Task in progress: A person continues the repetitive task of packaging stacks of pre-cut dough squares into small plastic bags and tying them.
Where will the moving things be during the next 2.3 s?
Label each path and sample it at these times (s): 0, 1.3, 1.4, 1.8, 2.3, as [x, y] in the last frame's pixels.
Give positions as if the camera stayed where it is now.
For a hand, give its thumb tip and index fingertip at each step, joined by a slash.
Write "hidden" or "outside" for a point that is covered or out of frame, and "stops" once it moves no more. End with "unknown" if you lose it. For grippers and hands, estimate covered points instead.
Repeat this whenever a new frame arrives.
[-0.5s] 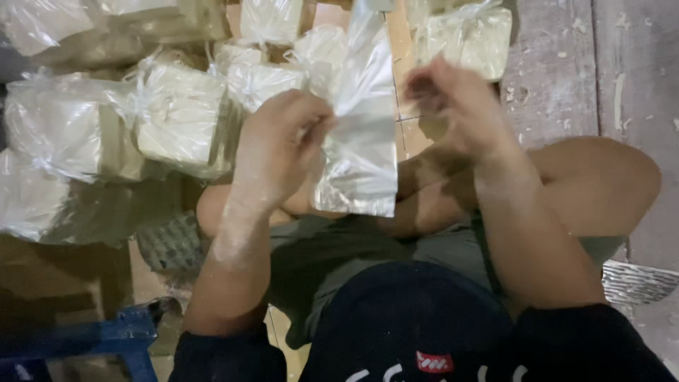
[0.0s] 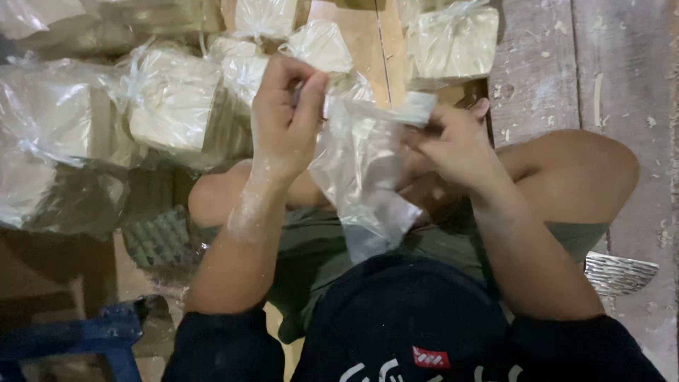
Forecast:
small clear plastic bag: [366, 170] [450, 136] [454, 126] [438, 125] [372, 105]
left hand: [320, 81]/[317, 98] [251, 70]/[230, 49] [299, 80]/[293, 65] [429, 154]/[423, 139] [321, 95]/[329, 91]
right hand: [404, 140]/[407, 124] [492, 111]/[493, 132] [463, 124]/[463, 129] [417, 116]/[425, 151] [444, 116]/[458, 135]

